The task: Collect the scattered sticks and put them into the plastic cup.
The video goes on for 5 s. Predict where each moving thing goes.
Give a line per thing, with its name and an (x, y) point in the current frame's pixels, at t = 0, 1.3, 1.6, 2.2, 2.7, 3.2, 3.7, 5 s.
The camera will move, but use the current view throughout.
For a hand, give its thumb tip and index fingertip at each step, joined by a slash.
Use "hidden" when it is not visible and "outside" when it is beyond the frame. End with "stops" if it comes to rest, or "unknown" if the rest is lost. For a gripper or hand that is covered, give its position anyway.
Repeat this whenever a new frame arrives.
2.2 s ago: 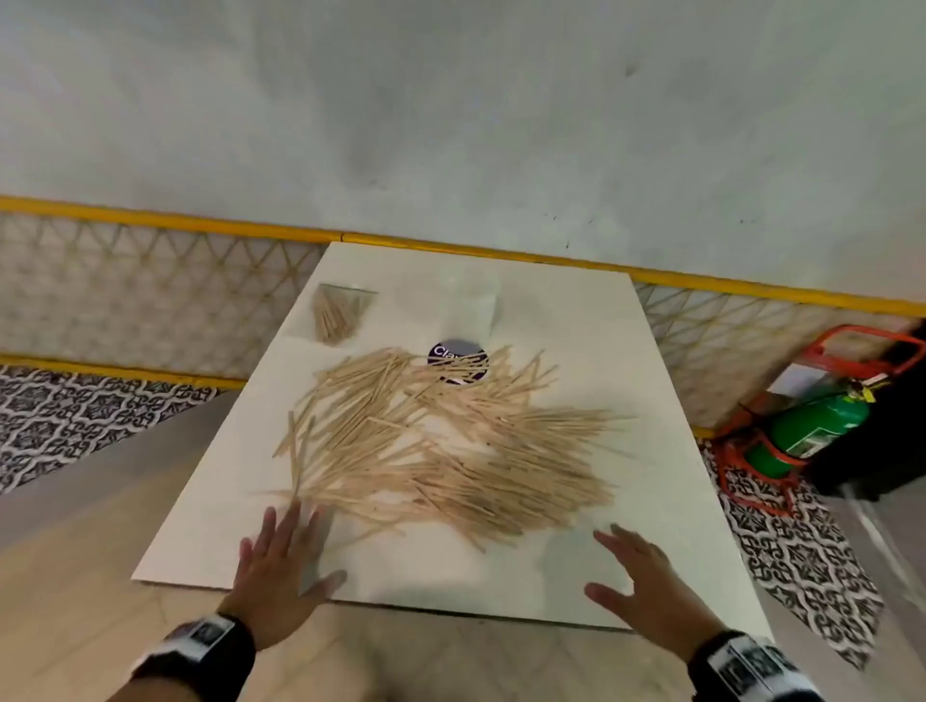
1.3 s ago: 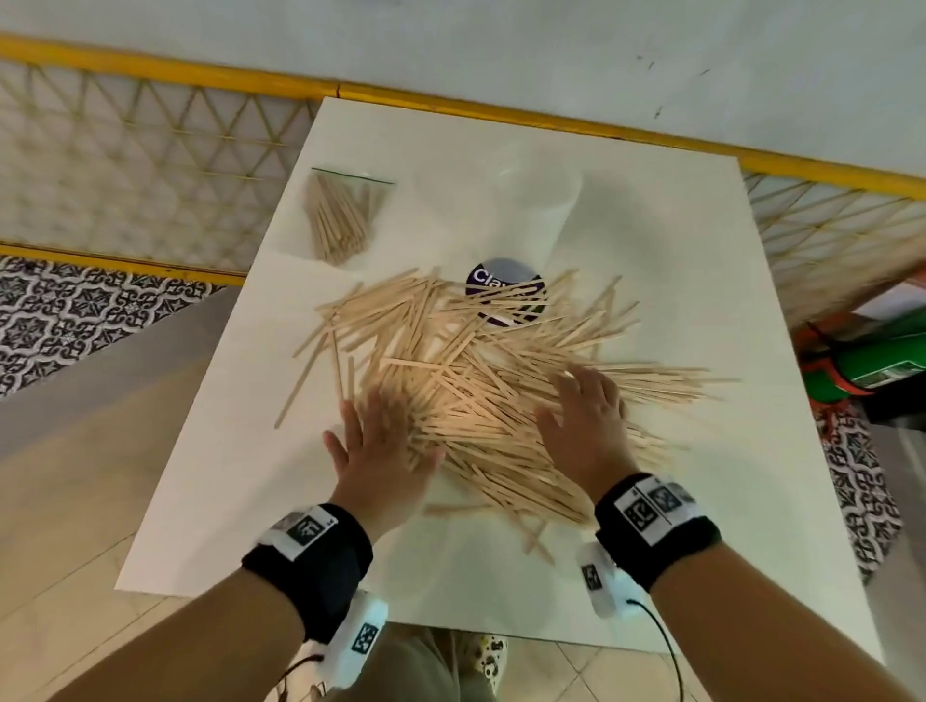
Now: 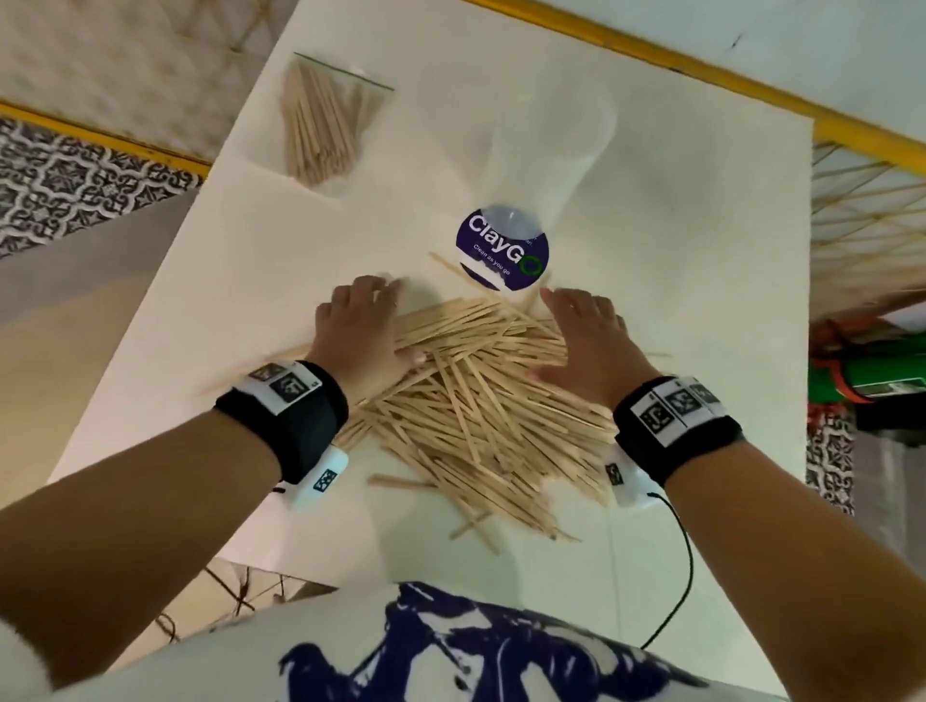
pile of wooden sticks: (477, 398) (481, 416) stops
bundle of wooden sticks: hidden (574, 223) (526, 233) (633, 78) (497, 218) (541, 181) (503, 236) (608, 98)
left hand: (424, 353)/(399, 283) (432, 252)/(424, 264) (498, 289)/(495, 288) (415, 223)/(457, 249) (443, 290)/(471, 292) (428, 254)/(466, 255) (433, 215)/(508, 226) (503, 310)/(488, 250)
right hand: (527, 373)/(548, 293) (559, 242)/(543, 217) (481, 197)/(502, 233) (591, 45)/(618, 48) (461, 158)/(473, 186) (494, 131)/(506, 160) (455, 219)/(465, 222) (579, 33)/(612, 31)

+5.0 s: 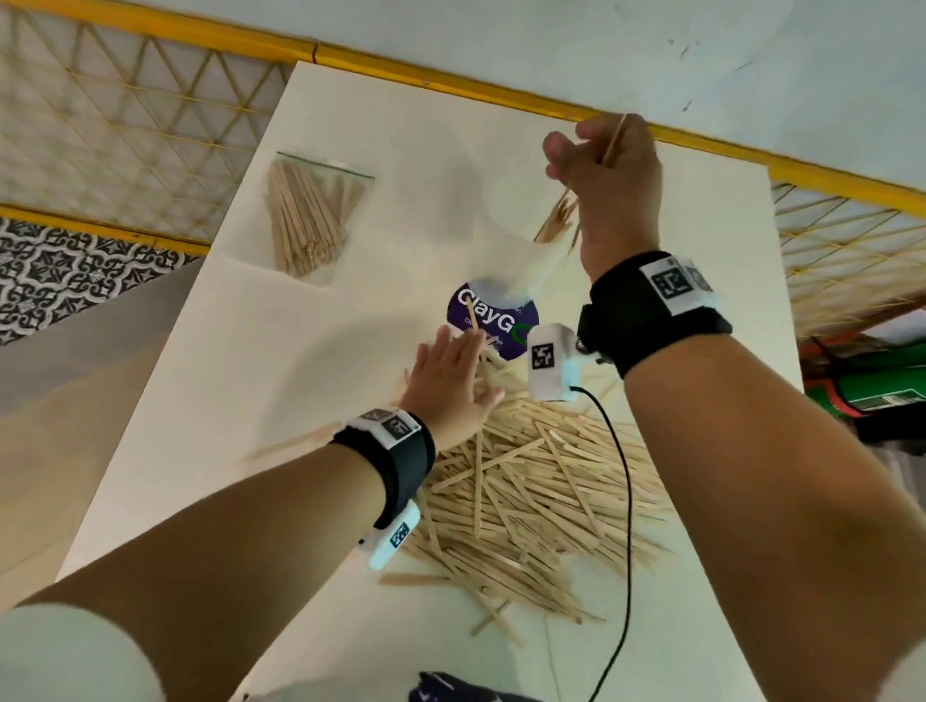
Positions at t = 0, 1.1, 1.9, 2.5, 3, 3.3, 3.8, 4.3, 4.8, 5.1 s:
pile of wooden sticks: (506, 485) (480, 493) (493, 510) stops
bundle of wooden sticks: (582, 188) (513, 263) hidden hidden hidden hidden hidden hidden hidden hidden
bundle of wooden sticks: hidden hidden (552, 292) (542, 303) (503, 285) (542, 226) (555, 196) (564, 192) (479, 318) (622, 126)
left hand: (501, 385)/(479, 325) (394, 445)/(382, 412) (516, 383)/(511, 358) (487, 361)/(479, 332) (531, 304)/(506, 257) (484, 357)/(493, 346) (402, 331)/(456, 348) (408, 347)/(456, 359) (437, 354)/(477, 365) (452, 335)/(450, 331)
right hand: (548, 139)/(579, 134) (564, 433)/(557, 408) (503, 346)/(524, 332) (513, 319)/(514, 320) (468, 343)/(467, 347) (483, 252)/(482, 267) (476, 205)/(483, 219) (483, 200)/(493, 219) (414, 321)/(439, 314) (619, 25)/(604, 85)

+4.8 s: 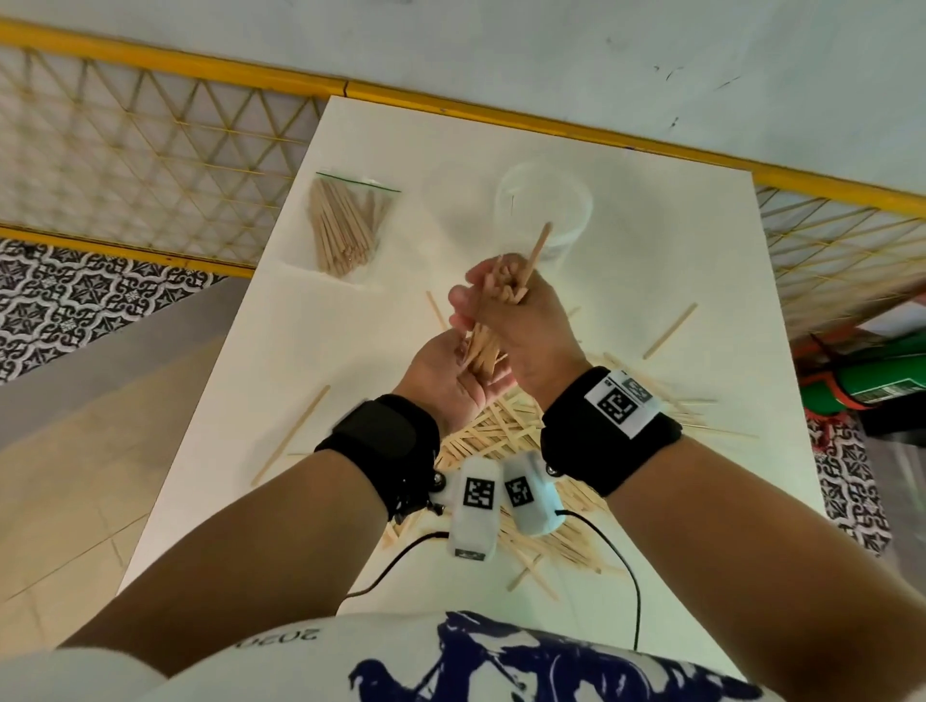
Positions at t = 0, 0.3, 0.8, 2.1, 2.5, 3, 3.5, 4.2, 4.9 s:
pile of wooden sticks: (514, 470) (514, 470) (514, 470) (511, 423) (506, 412) (493, 404) (527, 416) stops
bundle of wooden sticks: (499, 304) (615, 136) (522, 244) (522, 244) (522, 244) (522, 244) hidden hidden hidden
bundle of wooden sticks: hidden hidden hidden hidden hidden hidden (512, 331) (514, 346) (487, 327)
left hand: (467, 331)/(502, 338) (478, 316)/(475, 316) (502, 385)/(488, 343) (482, 478)/(449, 382) (444, 446)/(395, 384) (405, 407)/(387, 396) (491, 369)/(489, 373) (521, 352)/(501, 349) (512, 302)/(483, 315)
right hand: (454, 293)/(472, 289) (608, 60)/(599, 103) (677, 287)/(687, 286) (537, 491)/(546, 407) (551, 438)/(550, 385) (562, 394)/(549, 376) (529, 354)/(523, 353) (490, 341)/(491, 337) (477, 363)/(471, 360)

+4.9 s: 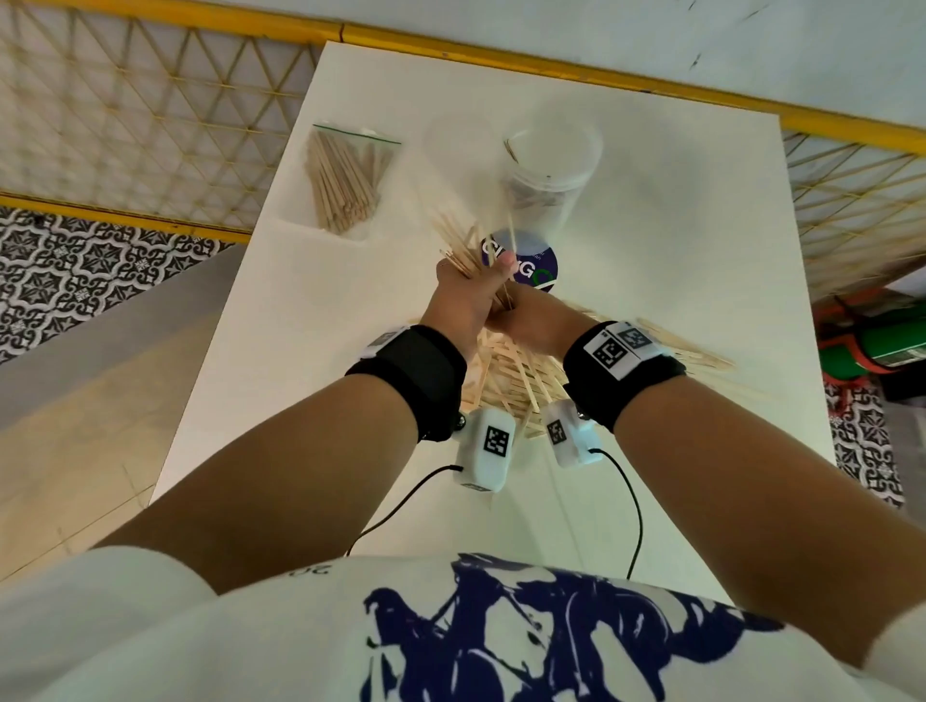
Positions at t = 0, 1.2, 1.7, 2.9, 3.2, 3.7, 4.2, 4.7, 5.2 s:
bundle of wooden sticks: (492, 282) (625, 139) (535, 235) (534, 240) (619, 44) (536, 181) (536, 181) (536, 181) hidden
left hand: (515, 251)/(486, 267) (474, 255)/(479, 289) (498, 307)/(522, 305) (515, 282)/(538, 284) (475, 255)/(479, 260) (504, 319)/(487, 280) (497, 420)/(463, 329) (459, 362)/(446, 333) (508, 316)/(509, 314)
right hand: (480, 318)/(475, 315) (561, 153)/(573, 177) (521, 167)/(513, 201) (502, 194)/(515, 213) outside/(602, 4) (651, 300)/(661, 298) (579, 394)/(613, 328) (603, 356)/(590, 341) (516, 291)/(529, 298)

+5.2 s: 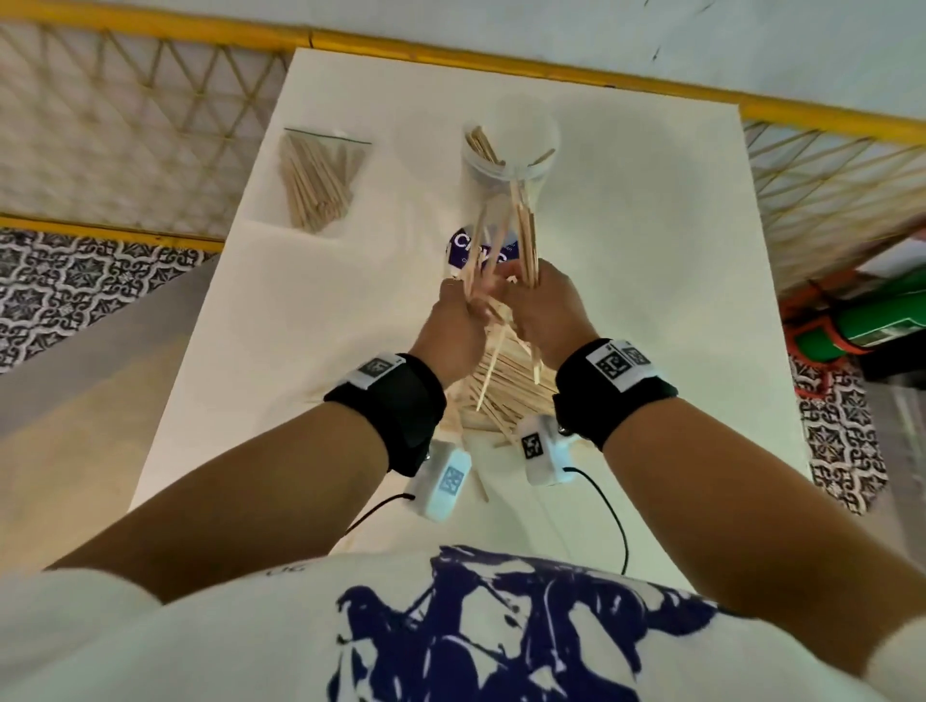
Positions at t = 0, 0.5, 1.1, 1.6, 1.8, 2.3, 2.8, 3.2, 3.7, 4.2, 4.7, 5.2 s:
pile of wooden sticks: (503, 384) (503, 384) (503, 384) (503, 384) (503, 384) (503, 384) (485, 363) (474, 347) (487, 343) (503, 377) stops
bundle of wooden sticks: (514, 275) (519, 260) (608, 119) (515, 215) (589, 24) (495, 169) (495, 169) (495, 169) (495, 169) hidden hidden hidden
bundle of wooden sticks: hidden hidden hidden hidden hidden hidden hidden hidden hidden (571, 300) (538, 317) (509, 303)
left hand: (477, 303)/(478, 301) (504, 297)/(500, 307) (437, 231)/(451, 233) (448, 242)/(491, 254) (432, 252)/(465, 271) (440, 376)/(420, 302) (441, 442)/(411, 335) (390, 460)/(359, 350) (398, 380)/(388, 361) (446, 343)/(434, 361) (535, 342)/(523, 349) (531, 273)/(525, 261)
right hand: (481, 276)/(496, 284) (513, 213)/(508, 251) (564, 127)/(578, 116) (475, 181)/(483, 196) (547, 9)/(553, 13) (578, 163)/(584, 164) (510, 410)/(543, 318) (550, 387)/(574, 317) (554, 352)/(558, 332) (561, 319)/(559, 312) (508, 303)/(508, 314) (483, 335)/(490, 344)

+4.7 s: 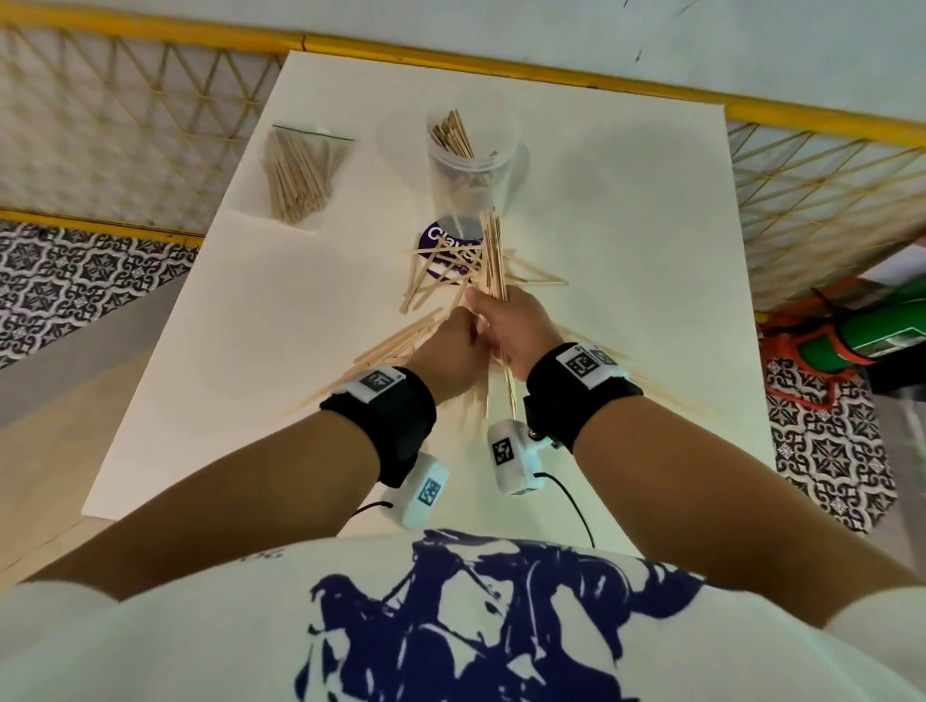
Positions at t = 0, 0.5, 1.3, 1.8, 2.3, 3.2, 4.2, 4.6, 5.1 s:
pile of wooden sticks: (477, 376) (477, 376) (477, 376) (477, 376) (477, 376) (494, 359) (486, 329) (477, 332) (481, 347)
bundle of wooden sticks: (495, 304) (462, 288) (420, 242) outside (465, 152) stops
left hand: (490, 328)/(480, 335) (478, 257)/(477, 247) (414, 272)/(440, 267) (389, 265)/(411, 286) (447, 254)/(436, 224) (435, 446)/(449, 349) (452, 365)/(455, 271) (425, 326)/(418, 298) (385, 281)/(383, 283)
right hand: (464, 289)/(467, 302) (438, 319)/(444, 328) (380, 236)/(399, 227) outside (514, 245)/(519, 239) (570, 369)/(613, 323) (519, 364)/(528, 308) (541, 334)/(532, 319) (509, 279)/(522, 283)

